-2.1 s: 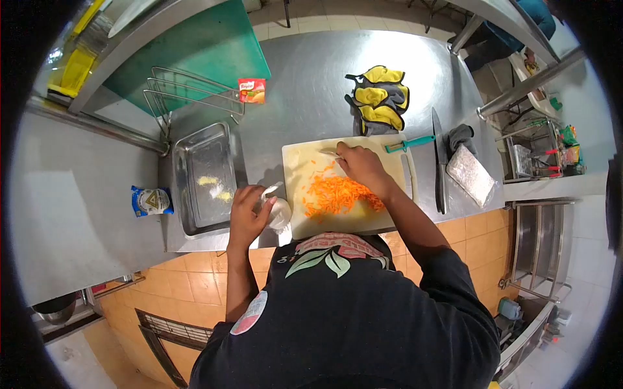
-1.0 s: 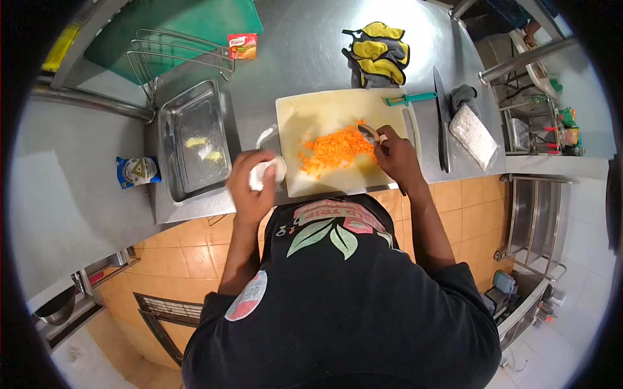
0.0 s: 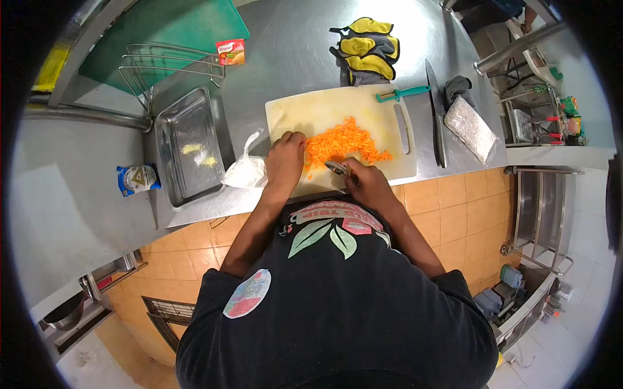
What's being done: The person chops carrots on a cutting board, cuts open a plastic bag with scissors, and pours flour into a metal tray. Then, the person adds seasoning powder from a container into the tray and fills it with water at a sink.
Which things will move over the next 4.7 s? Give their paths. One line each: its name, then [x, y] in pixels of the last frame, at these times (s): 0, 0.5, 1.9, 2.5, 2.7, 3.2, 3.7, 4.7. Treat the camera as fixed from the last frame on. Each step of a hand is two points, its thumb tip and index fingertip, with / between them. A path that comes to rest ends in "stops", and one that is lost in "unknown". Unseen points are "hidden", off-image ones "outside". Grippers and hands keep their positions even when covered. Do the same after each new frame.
metal spoon: [340, 169] [341, 168] [337, 153] [353, 158] [354, 158] [344, 163] [336, 165] [321, 163]
left hand: [302, 144]/[302, 141] [312, 145]/[311, 140] [315, 168]/[314, 160] [320, 173]/[316, 165] [321, 172]/[315, 164] [322, 170]/[318, 161] [321, 174]/[315, 165] [314, 168]/[314, 164]
right hand: [347, 177]/[345, 166] [348, 177]/[345, 166] [343, 162]/[342, 154] [359, 167]/[360, 162] [359, 166]/[359, 157] [352, 172]/[352, 162] [343, 174]/[346, 164] [332, 175]/[332, 169]

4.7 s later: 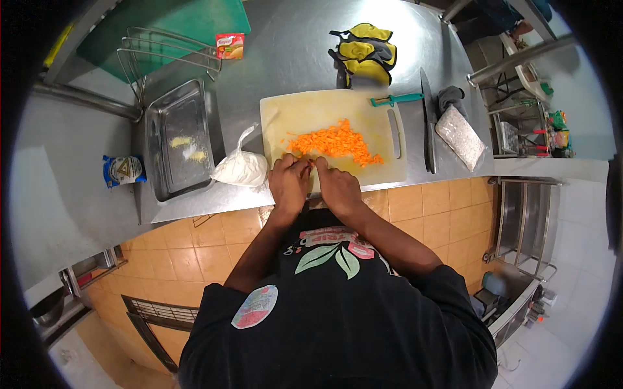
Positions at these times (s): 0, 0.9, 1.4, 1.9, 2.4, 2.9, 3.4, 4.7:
metal spoon: [313, 162] [321, 151] [334, 157] [339, 150] [354, 148] [361, 118] [390, 147] [357, 165]
pile of chopped carrots: [334, 142] [334, 142] [341, 141] [340, 137] [331, 140] [338, 142] [344, 142] [354, 147]
left hand: [306, 168]/[306, 163] [309, 166]/[307, 162] [317, 147]/[314, 132] [326, 153]/[315, 127] [312, 147]/[307, 124] [309, 139]/[310, 127] [322, 144]/[321, 135] [351, 133]/[352, 127]
right hand: [324, 176]/[324, 169] [332, 163]/[331, 155] [340, 167]/[342, 159] [341, 157]/[342, 152] [356, 158]/[354, 146] [368, 127]/[362, 113] [394, 161]/[394, 142] [365, 184]/[358, 162]

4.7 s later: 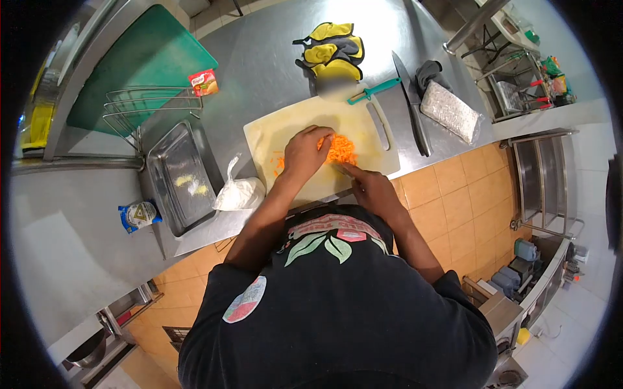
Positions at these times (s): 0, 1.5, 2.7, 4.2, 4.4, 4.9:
metal spoon: [344, 168] [331, 171] [318, 167] [318, 164] [331, 169] [345, 173]
pile of chopped carrots: [339, 150] [323, 149] [323, 149] [323, 149] [323, 149] [332, 148]
left hand: [330, 139]/[330, 132] [315, 176]/[312, 168] [310, 174]/[306, 170] [304, 170]/[301, 165] [297, 166]/[294, 159] [312, 154]/[311, 147]
right hand: [355, 185]/[344, 165] [344, 187]/[334, 165] [335, 183]/[322, 163] [326, 172]/[323, 168] [343, 177]/[329, 166] [356, 182]/[347, 166]

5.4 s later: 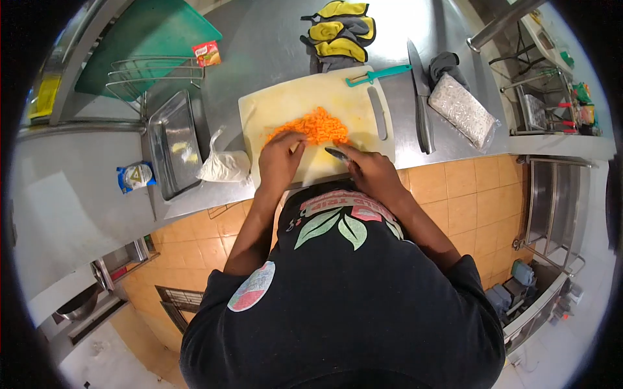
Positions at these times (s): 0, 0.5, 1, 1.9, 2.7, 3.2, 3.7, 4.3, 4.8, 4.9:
metal spoon: [338, 155] [321, 158] [311, 159] [322, 159] [337, 151] [336, 146] [323, 150] [308, 155] [313, 153] [321, 151]
left hand: [306, 144]/[303, 139] [310, 166]/[306, 163] [307, 168]/[305, 163] [302, 162]/[300, 159] [307, 127]/[307, 121] [306, 151]/[304, 143] [302, 163]/[298, 158] [303, 162]/[302, 159] [299, 154]/[296, 146] [301, 143]/[298, 134]
right hand: [351, 165]/[341, 144] [337, 169]/[323, 149] [329, 173]/[316, 154] [339, 169]/[321, 153] [351, 161]/[336, 142] [349, 156]/[334, 137] [338, 161]/[323, 146] [326, 168]/[314, 149] [331, 166]/[317, 149] [336, 167]/[322, 148]

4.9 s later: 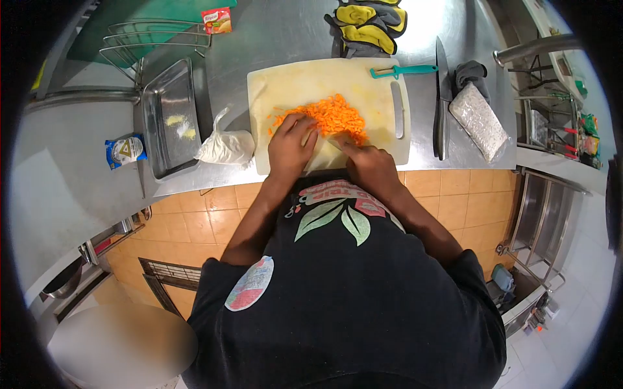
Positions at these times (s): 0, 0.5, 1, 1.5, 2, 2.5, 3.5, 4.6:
metal spoon: [336, 143] [346, 144] [349, 141] [345, 142] [353, 142] [355, 147] [349, 151] [335, 149]
pile of chopped carrots: [328, 117] [341, 117] [327, 115] [339, 117] [337, 117] [336, 118] [322, 121] [322, 121]
left hand: [316, 132]/[313, 121] [325, 106]/[325, 101] [321, 140]/[320, 137] [321, 120]/[321, 112] [317, 114]/[316, 104] [314, 115]/[314, 107] [331, 156]/[329, 152] [320, 153]/[321, 145]
right hand: [349, 162]/[338, 140] [359, 159]/[348, 135] [364, 153]/[351, 134] [360, 155]/[346, 137] [367, 154]/[354, 136] [370, 158]/[356, 137] [360, 160]/[350, 141] [349, 159]/[338, 141]

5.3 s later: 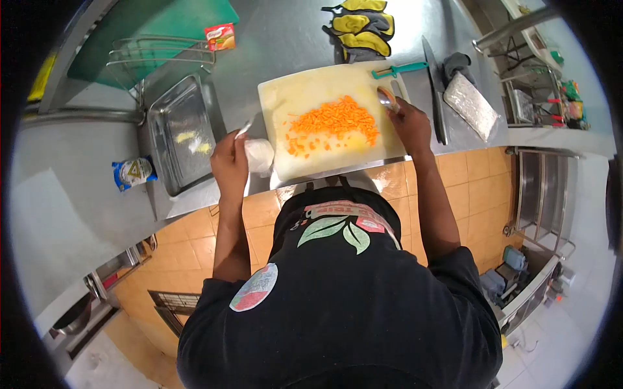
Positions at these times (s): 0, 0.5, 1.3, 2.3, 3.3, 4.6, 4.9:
metal spoon: [389, 103] [398, 112] [398, 112] [398, 112] hidden hidden hidden
knotted plastic bag of flour: [256, 156] [330, 201] [515, 204] [557, 114] outside outside outside
left hand: [240, 137]/[242, 133] [330, 180]/[334, 173] [519, 196]/[518, 194] [557, 110]/[556, 110] outside outside outside
right hand: [389, 113]/[395, 98] [367, 205]/[377, 177] [533, 195]/[534, 190] [566, 102]/[563, 100] outside outside outside

